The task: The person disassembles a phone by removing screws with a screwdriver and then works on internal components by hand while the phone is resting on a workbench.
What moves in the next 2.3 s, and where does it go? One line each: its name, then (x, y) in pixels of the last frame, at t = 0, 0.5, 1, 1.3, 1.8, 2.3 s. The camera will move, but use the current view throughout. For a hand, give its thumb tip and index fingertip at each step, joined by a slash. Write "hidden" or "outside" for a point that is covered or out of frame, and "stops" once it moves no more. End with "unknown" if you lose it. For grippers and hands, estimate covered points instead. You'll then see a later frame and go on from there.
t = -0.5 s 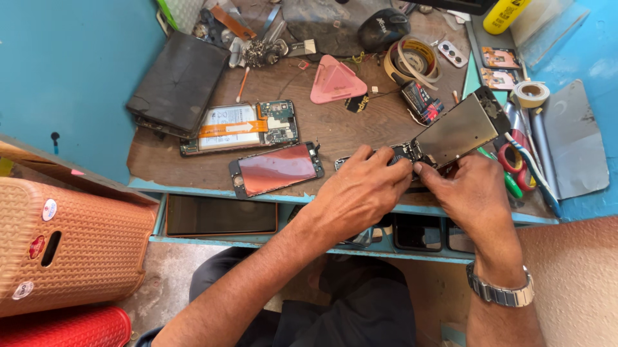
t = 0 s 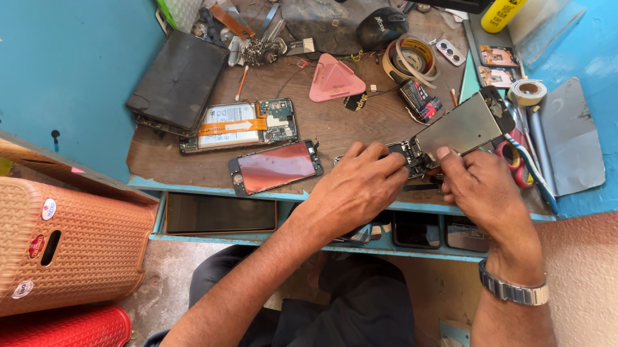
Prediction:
left hand: (395, 189)/(399, 178) (399, 185)/(412, 157) (401, 186)/(404, 173) (398, 186)/(406, 169) (398, 189)/(406, 174) (397, 187)/(406, 176)
right hand: (440, 150)/(443, 180) (422, 169)/(431, 162) (420, 166)/(430, 158) (420, 167)/(429, 157) (419, 167)/(429, 158) (423, 165)/(431, 163)

